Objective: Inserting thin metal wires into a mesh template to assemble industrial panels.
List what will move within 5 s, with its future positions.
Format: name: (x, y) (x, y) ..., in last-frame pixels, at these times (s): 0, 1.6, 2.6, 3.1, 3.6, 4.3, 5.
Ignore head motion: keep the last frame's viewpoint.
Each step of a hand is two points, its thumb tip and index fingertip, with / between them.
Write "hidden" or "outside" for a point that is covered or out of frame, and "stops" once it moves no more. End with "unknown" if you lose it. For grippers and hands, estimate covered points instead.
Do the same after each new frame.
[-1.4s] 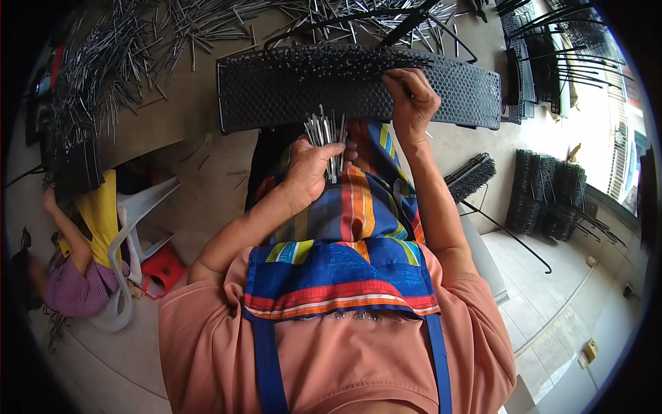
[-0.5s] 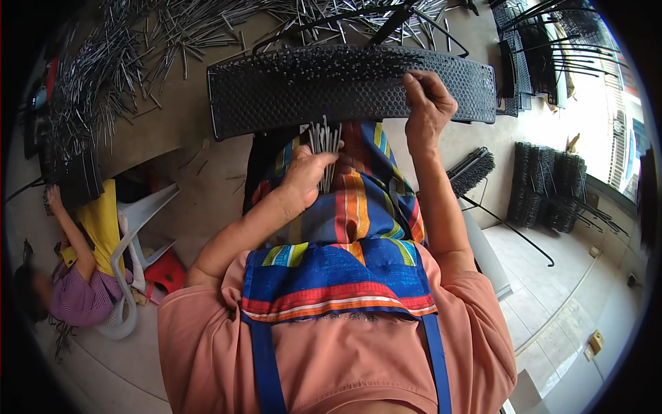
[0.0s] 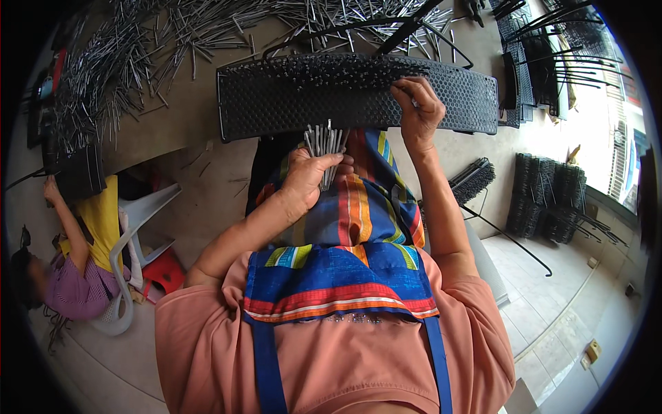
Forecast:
bundle of thin metal wires: (327, 149) (303, 151) (305, 148) (309, 152) (307, 150) (306, 147) (306, 144)
left hand: (341, 156)/(344, 149) (313, 154)/(315, 145) (316, 146)/(322, 143) (321, 158)/(325, 144) (318, 154)/(319, 143) stops
right hand: (395, 88)/(398, 82) (316, 90)/(316, 83) (321, 127)/(322, 132) (337, 83)/(339, 78) (324, 89)/(324, 82) (325, 88)/(324, 79) (331, 86)/(326, 73)

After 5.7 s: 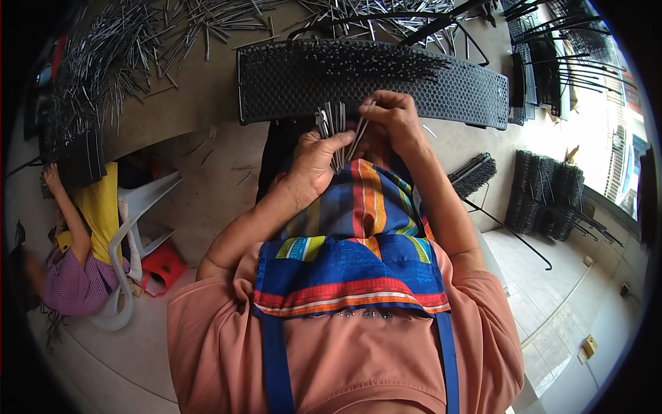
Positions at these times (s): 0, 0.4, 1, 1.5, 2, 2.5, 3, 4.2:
bundle of thin metal wires: (334, 130) (341, 144) (342, 131) (342, 128) (344, 133) (349, 122) (350, 133) (366, 132)
left hand: (351, 137)/(353, 126) (349, 147)/(356, 135) (353, 137)/(357, 129) (350, 135)/(357, 125) (352, 138)/(356, 129) (359, 127)/(362, 117) (356, 134)/(362, 126) (375, 133)/(381, 125)
right hand: (362, 110)/(363, 109) (382, 72)/(386, 69) (365, 106)/(368, 108) (399, 77)/(402, 75) (390, 79)/(392, 72) (376, 88)/(380, 86) (420, 80)/(421, 78) (378, 117)/(378, 119)

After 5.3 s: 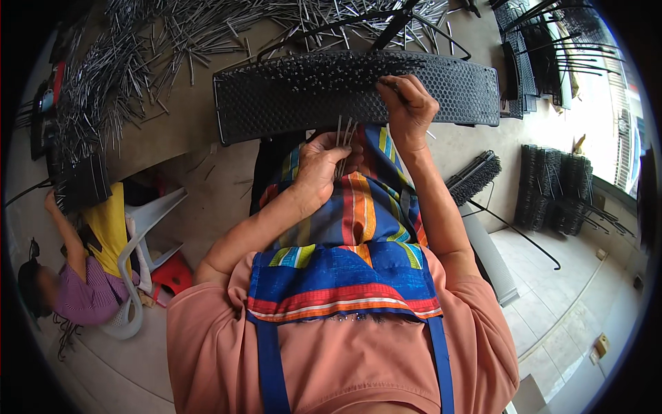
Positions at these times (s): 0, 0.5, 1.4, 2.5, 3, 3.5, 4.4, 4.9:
bundle of thin metal wires: (343, 145) (343, 143) (359, 138) (359, 144) (356, 142) (368, 142) (368, 140) hidden
left hand: (348, 147)/(351, 139) (351, 147)/(354, 137) (363, 142)/(368, 132) (362, 144)/(367, 137) (362, 141)/(369, 140) (372, 141)/(382, 138) (371, 141)/(381, 136) (387, 131)/(396, 129)
right hand: (382, 86)/(384, 81) (382, 86)/(385, 80) (387, 112)/(390, 105) (377, 117)/(379, 114) (430, 100)/(427, 97) (425, 87)/(423, 81) (408, 88)/(410, 81) (400, 110)/(399, 101)

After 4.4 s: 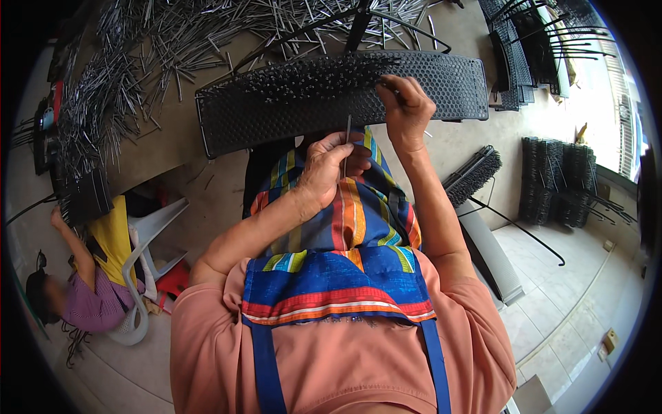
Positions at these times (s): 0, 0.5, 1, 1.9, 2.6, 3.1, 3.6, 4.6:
left hand: (349, 145)/(361, 139) (365, 134)/(375, 131) (348, 131)/(353, 119) (351, 132)/(358, 122) (228, 48)/(217, 17) outside (252, 8)/outside (228, 2)/outside
right hand: (384, 88)/(385, 81) (377, 111)/(376, 102) (386, 80)/(386, 76) (365, 102)/(363, 93) (330, 167)/(331, 159) (338, 161)/(336, 149) (338, 160)/(338, 147) (297, 165)/(296, 155)

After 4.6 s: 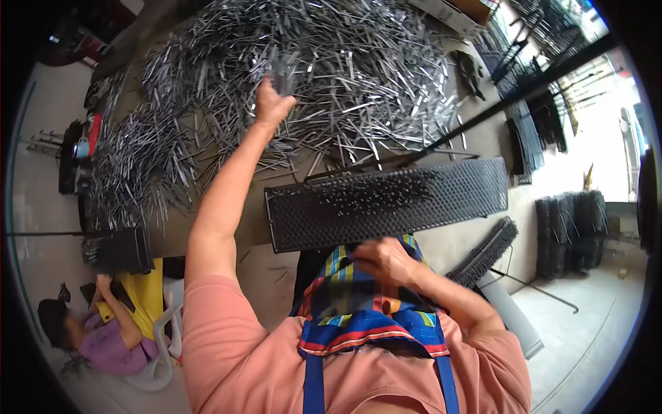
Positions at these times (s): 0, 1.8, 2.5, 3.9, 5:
bundle of thin metal wires: (281, 77) (321, 103) (239, 137) (256, 158) (298, 230)
left hand: (289, 96)/(280, 75) (331, 101)/(336, 96) (245, 121)/(250, 113) (272, 154)/(257, 148) (317, 204)/(314, 197)
right hand: (358, 265)/(357, 256) (358, 68)/(364, 61) (265, 128)/(265, 130) (246, 135)/(253, 145) (265, 192)/(273, 174)

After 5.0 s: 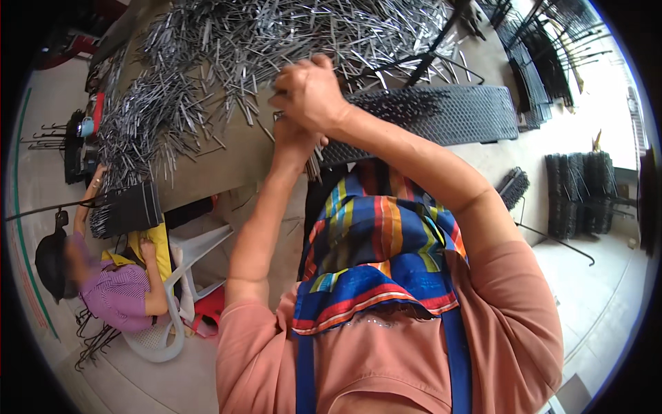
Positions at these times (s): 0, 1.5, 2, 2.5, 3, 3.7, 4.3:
bundle of thin metal wires: (308, 145) (355, 190) (352, 181) (352, 181) (352, 179) (360, 180) (361, 176)
left hand: (326, 119)/(323, 114) (370, 195)/(369, 181) (367, 190)/(365, 177) (365, 187)/(364, 176) (369, 186)/(366, 171) (378, 184)/(374, 172) (377, 186)/(372, 174)
right hand: (274, 105)/(282, 90) (391, 165)/(393, 169) (378, 131)/(376, 125) (368, 128)/(366, 122) (368, 156)/(370, 154) (376, 154)/(379, 156) (390, 124)/(388, 119)

